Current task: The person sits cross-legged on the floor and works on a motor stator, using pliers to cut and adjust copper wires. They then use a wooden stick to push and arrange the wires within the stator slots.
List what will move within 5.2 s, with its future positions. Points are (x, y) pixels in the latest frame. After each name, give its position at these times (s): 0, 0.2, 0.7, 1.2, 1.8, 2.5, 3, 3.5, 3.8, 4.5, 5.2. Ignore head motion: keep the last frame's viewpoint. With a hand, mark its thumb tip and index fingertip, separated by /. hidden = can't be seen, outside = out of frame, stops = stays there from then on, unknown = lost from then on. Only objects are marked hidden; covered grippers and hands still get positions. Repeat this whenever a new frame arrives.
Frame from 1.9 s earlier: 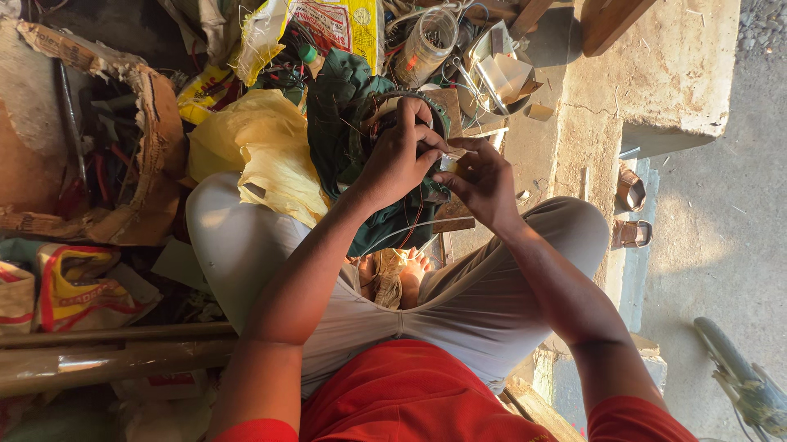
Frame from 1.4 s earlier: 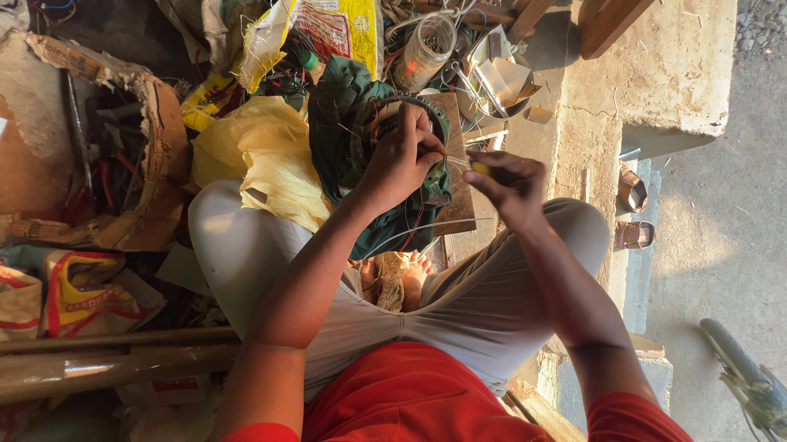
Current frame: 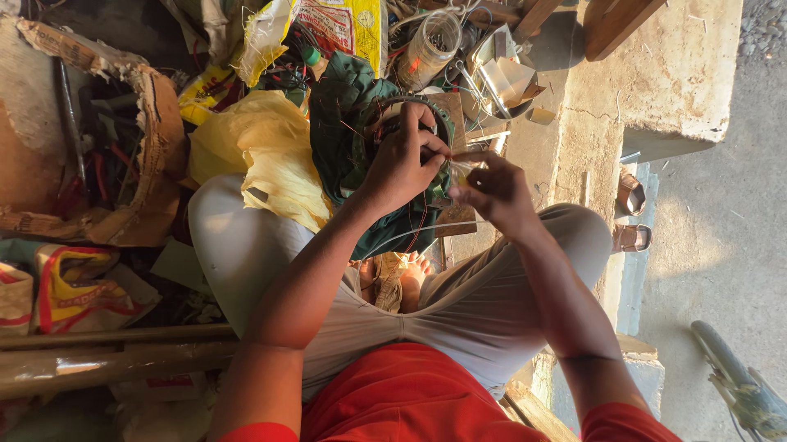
yellow-handled knife: (460, 179) (458, 165) (458, 171) (483, 163) (519, 152) hidden hidden hidden (506, 157) (504, 185) (514, 161)
right hand: (457, 194)/(462, 171) (445, 171)/(456, 156) (449, 175)/(453, 166) (509, 161)/(521, 138) (452, 167)/(453, 152) (481, 187)/(483, 175) (463, 177)/(459, 147) (481, 168)/(476, 151) (446, 168)/(457, 160) (449, 175)/(465, 156) (544, 193)/(557, 169)

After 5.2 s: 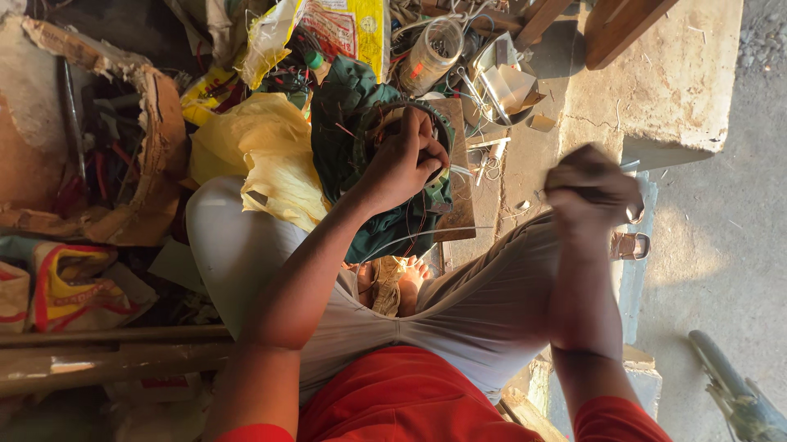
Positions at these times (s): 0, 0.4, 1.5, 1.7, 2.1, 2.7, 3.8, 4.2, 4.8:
yellow-handled knife: (513, 166) (520, 149) (473, 233) (473, 235) (472, 235) (566, 210) (469, 230) hidden hidden
right hand: (542, 198)/(555, 174) (443, 165)/(451, 163) (447, 171)/(453, 160) (452, 165)/(457, 158) (448, 167)/(448, 160) (588, 151)/(594, 133) (461, 159)/(458, 155) (606, 141)/(611, 138) (456, 164)/(434, 163)

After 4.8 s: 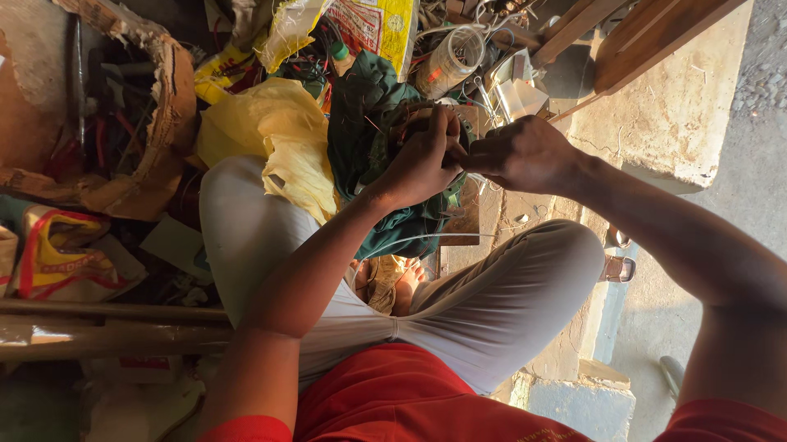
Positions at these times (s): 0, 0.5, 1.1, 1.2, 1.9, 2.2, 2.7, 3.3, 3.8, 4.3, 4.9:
yellow-handled knife: hidden hidden hidden (553, 247) (536, 249) (486, 232) (482, 244) (593, 252) (545, 176) (537, 168) (568, 188)
right hand: (476, 168)/(456, 164) (477, 180)/(487, 178) (570, 206)/(591, 195) (533, 200)/(554, 178) (572, 203)/(597, 191) (478, 201)/(491, 183) (467, 188)/(470, 170) (587, 203)/(598, 189) (464, 178)/(482, 150) (468, 175)/(482, 150) (577, 149)/(587, 136)

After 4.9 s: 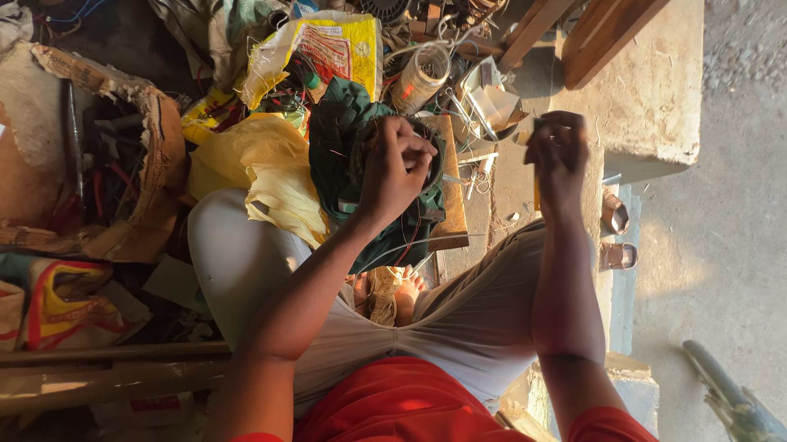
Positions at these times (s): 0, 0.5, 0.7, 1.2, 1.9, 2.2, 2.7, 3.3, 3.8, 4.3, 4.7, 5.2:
yellow-handled knife: (536, 172) (508, 133) (505, 146) (496, 183) (483, 238) (501, 229) (500, 225) (499, 220) (464, 193) (432, 168) (472, 177) (478, 188)
dark green cloth: (343, 162) (343, 162) (343, 162) (343, 162) (343, 162) (353, 163) (349, 183) (337, 182) stops
brown wooden board: (443, 192) (443, 192) (443, 192) (443, 192) (443, 192) (447, 173) (394, 160) (390, 171) stops
left hand: (427, 153)/(409, 133) (438, 167)/(428, 155) (457, 193)/(460, 190) (388, 163)/(380, 154) (333, 152)/(338, 154) (381, 196)/(371, 193) (414, 202)/(405, 182) (419, 155)/(416, 151) (420, 187)/(410, 159) (436, 202)/(422, 176) (421, 199)/(422, 183) (415, 158)/(409, 150)
right hand: (538, 134)/(545, 121) (509, 140)/(512, 121) (538, 124)/(541, 111) (539, 158)/(557, 149) (432, 210)/(444, 198) (451, 198)/(457, 186) (481, 161)/(500, 140) (449, 222)/(449, 193) (450, 180)/(450, 162) (447, 172)/(449, 170) (452, 171)/(455, 171) (454, 176)/(455, 173)

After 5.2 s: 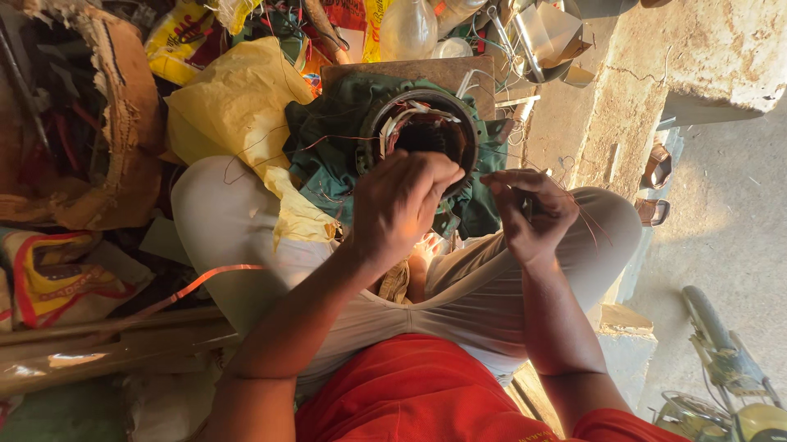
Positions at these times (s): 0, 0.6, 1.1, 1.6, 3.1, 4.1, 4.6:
motor stator with copper windings: (419, 140) (425, 140) (425, 150) (425, 144) (420, 157) (415, 149) (416, 150)
yellow-handled knife: (526, 205) (527, 202) (527, 195) (523, 197) hidden (491, 232) (484, 221)
left hand: (454, 175)/(448, 167) (446, 185)/(437, 152) (434, 172)/(454, 147) (455, 169)/(474, 158) (467, 194)/(460, 173) (454, 203)/(443, 201) (467, 209)/(454, 196)
right hand: (497, 183)/(500, 182) (499, 185)/(501, 181) (500, 183)/(504, 179) (495, 182)/(498, 176) (492, 214)/(488, 198) (467, 220)/(476, 214) (506, 244)/(519, 225)

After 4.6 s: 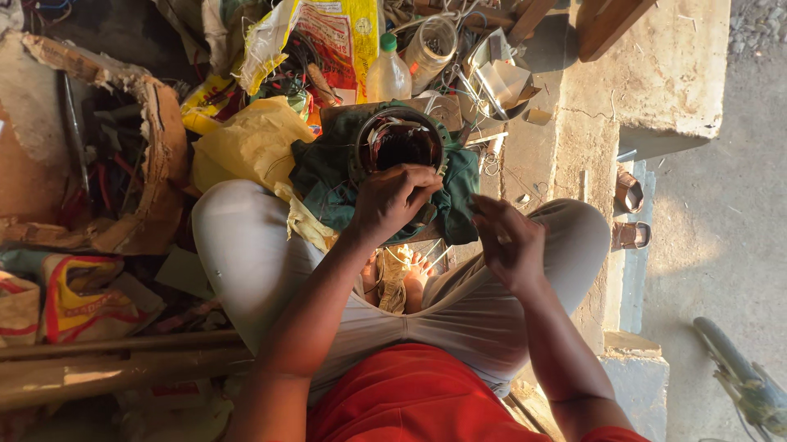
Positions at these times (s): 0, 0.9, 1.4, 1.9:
yellow-handled knife: (461, 201) (452, 192) (502, 237) (462, 204)
right hand: (481, 217)/(487, 195) (445, 201)/(449, 183) (494, 246)/(500, 226) (459, 214)/(464, 193)

